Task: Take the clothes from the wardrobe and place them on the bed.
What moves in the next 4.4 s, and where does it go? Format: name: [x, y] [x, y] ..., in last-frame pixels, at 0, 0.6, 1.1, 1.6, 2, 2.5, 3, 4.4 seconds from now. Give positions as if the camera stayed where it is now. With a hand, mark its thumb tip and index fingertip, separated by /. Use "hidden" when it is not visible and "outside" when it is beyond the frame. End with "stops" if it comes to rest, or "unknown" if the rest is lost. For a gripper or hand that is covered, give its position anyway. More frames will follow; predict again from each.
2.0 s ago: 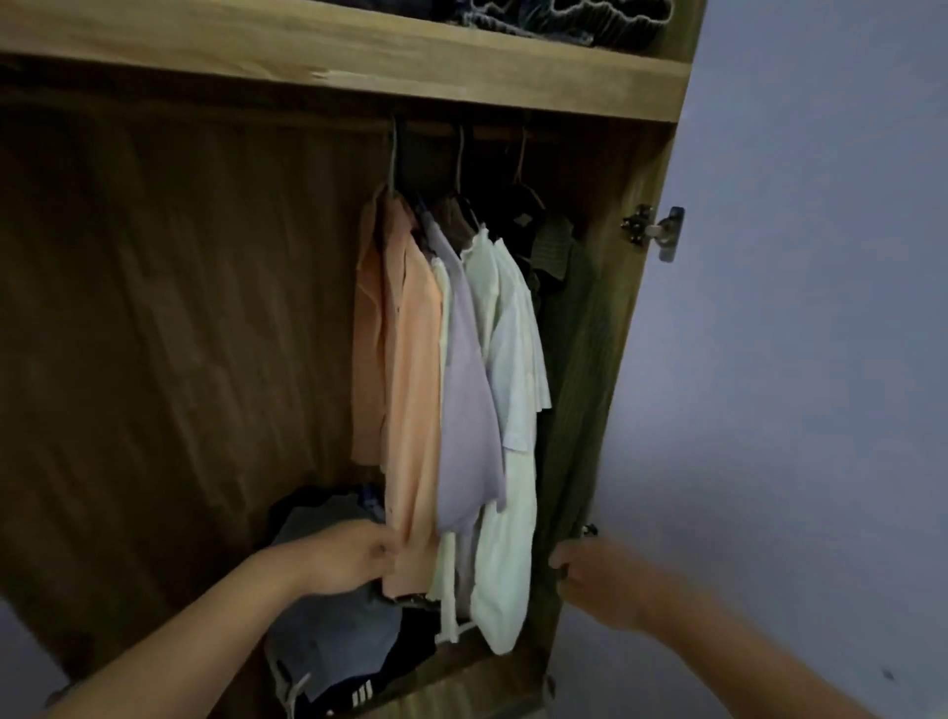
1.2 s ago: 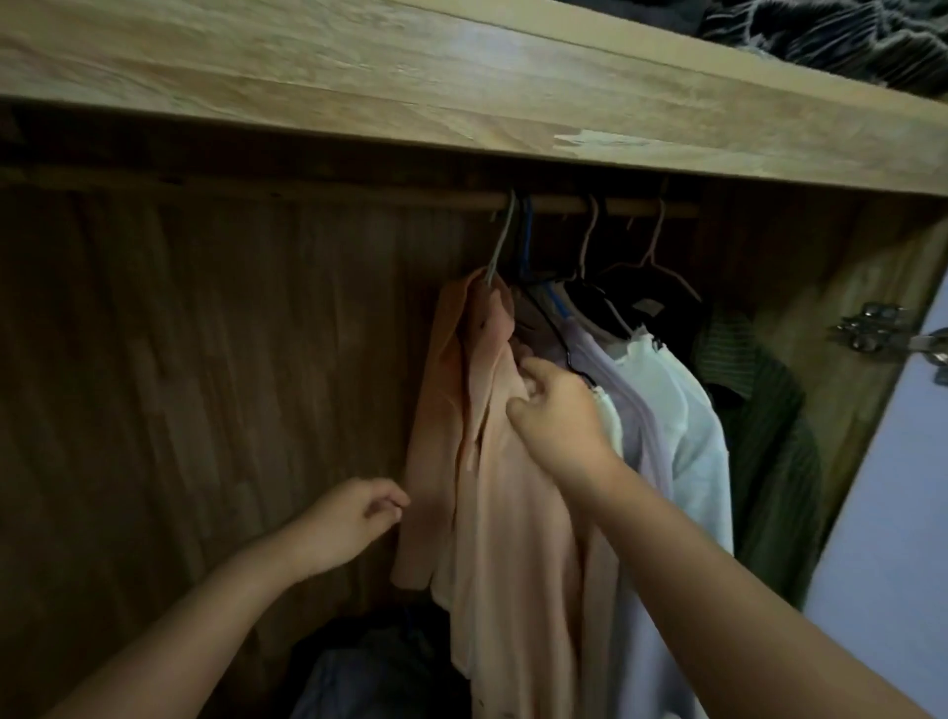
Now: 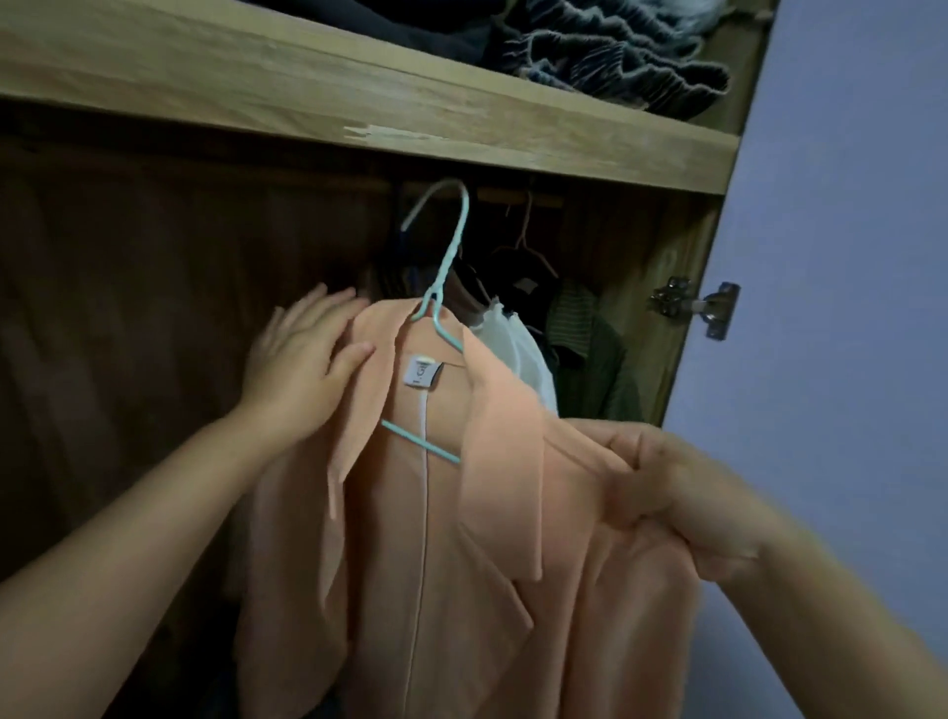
peach blazer on teal hanger: [459, 549] outside outside hidden hidden hidden hidden hidden
left hand: [361, 337]/[364, 300] [746, 586]/[710, 646] outside unknown
right hand: [616, 535]/[509, 466] outside unknown

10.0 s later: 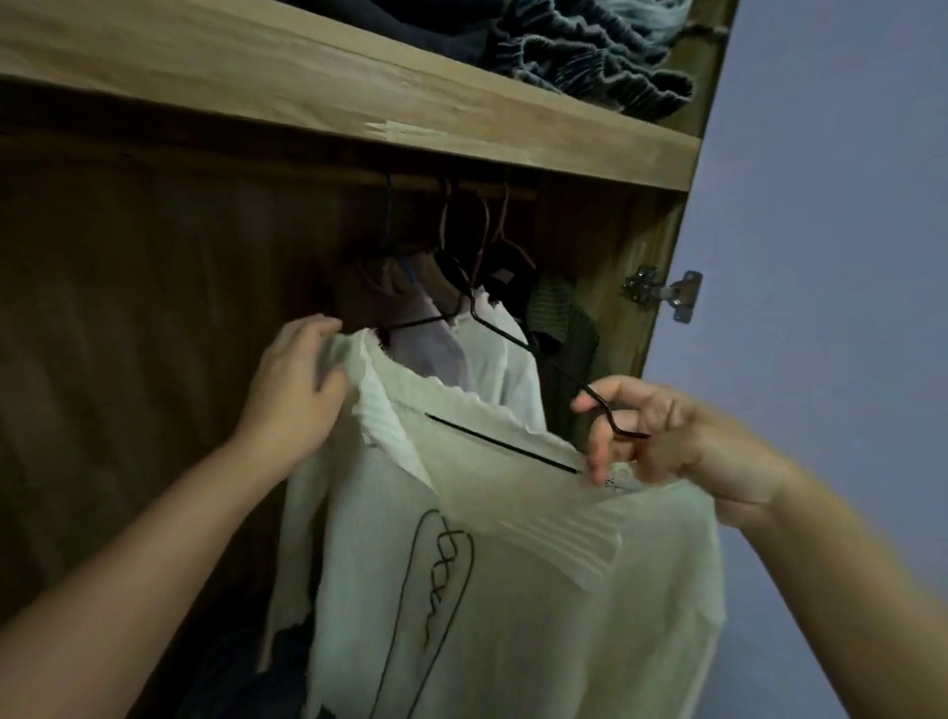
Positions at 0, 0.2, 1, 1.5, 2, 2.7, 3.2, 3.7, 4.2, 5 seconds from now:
cream lace-up top on black hanger: [489, 571] [607, 678] outside hidden hidden hidden hidden hidden hidden hidden
left hand: [339, 359]/[338, 315] [459, 429]/[462, 446] outside/[897, 675] unknown
right hand: [651, 488]/[575, 426] [869, 592]/[759, 534] unknown

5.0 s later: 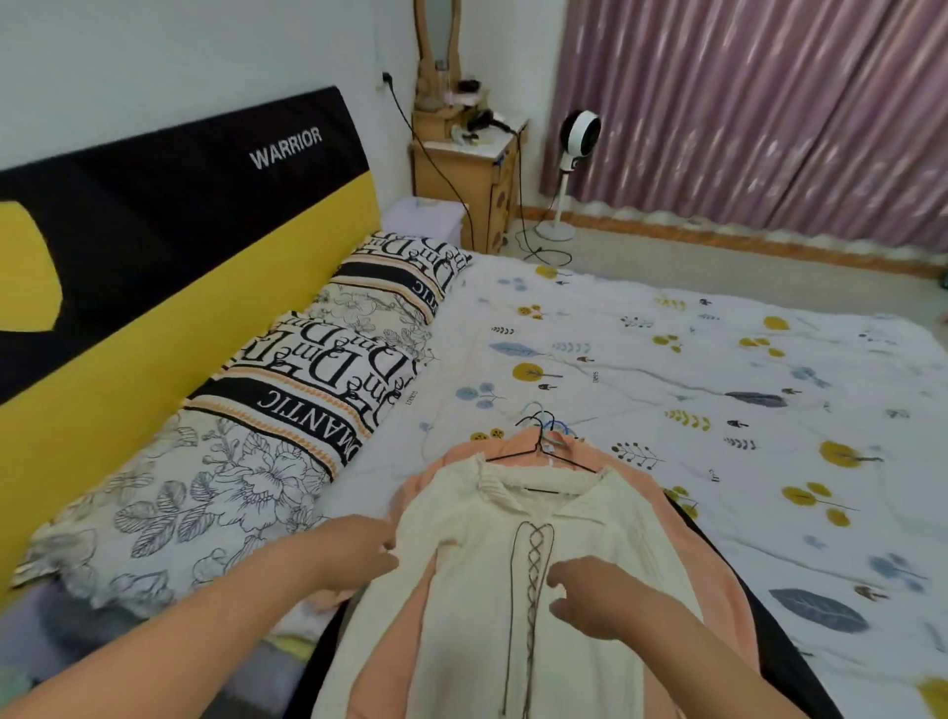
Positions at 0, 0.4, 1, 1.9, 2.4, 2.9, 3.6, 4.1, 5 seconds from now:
left hand: [400, 552]/[397, 541] [311, 648]/[307, 614] outside unknown
right hand: [551, 591]/[548, 575] [541, 610]/[530, 573] outside unknown

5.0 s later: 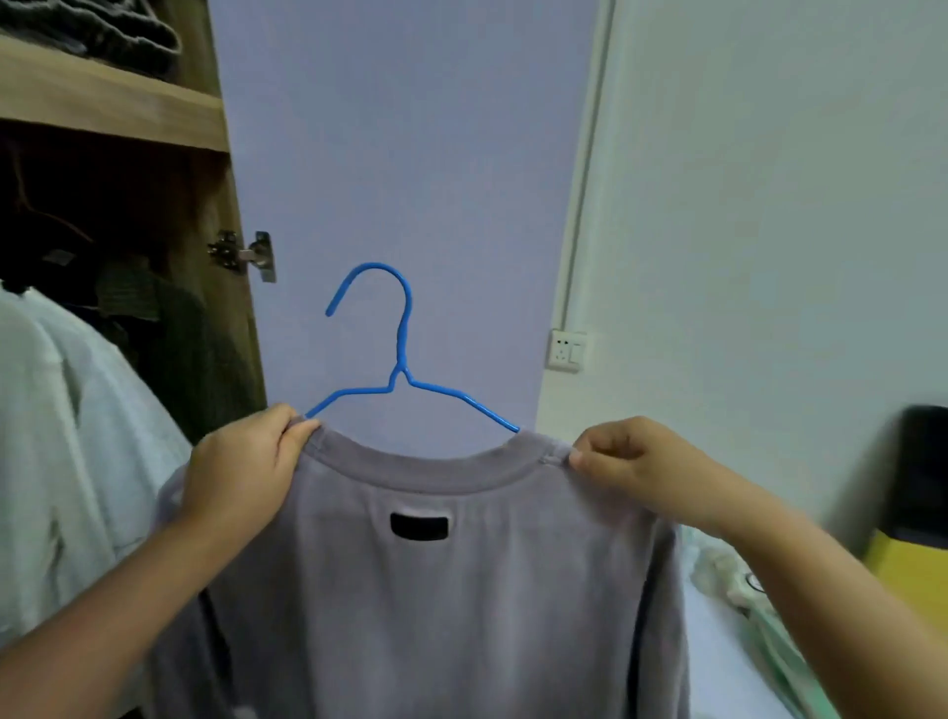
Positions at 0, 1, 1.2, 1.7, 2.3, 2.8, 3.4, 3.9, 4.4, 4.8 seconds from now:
lavender T-shirt on blue hanger: [437, 593] outside hidden hidden hidden hidden outside outside stops
left hand: [303, 421]/[291, 443] outside outside unknown

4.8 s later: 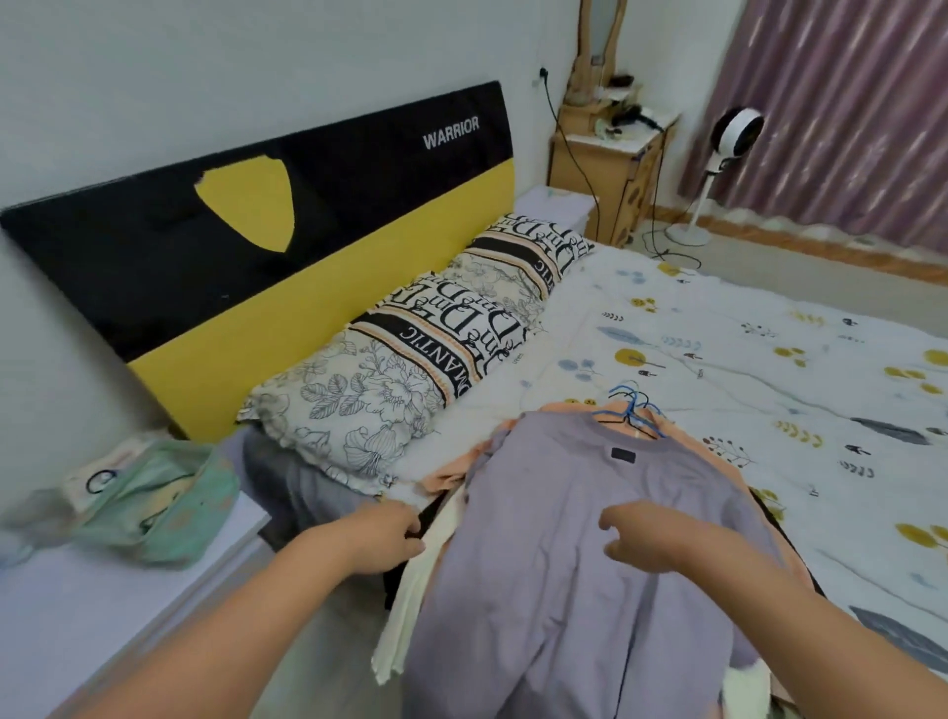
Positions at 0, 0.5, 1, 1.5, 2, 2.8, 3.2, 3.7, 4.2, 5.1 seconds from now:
left hand: [423, 537]/[411, 538] outside/[281, 717] unknown
right hand: [602, 535]/[594, 511] [479, 623]/[460, 584] outside unknown

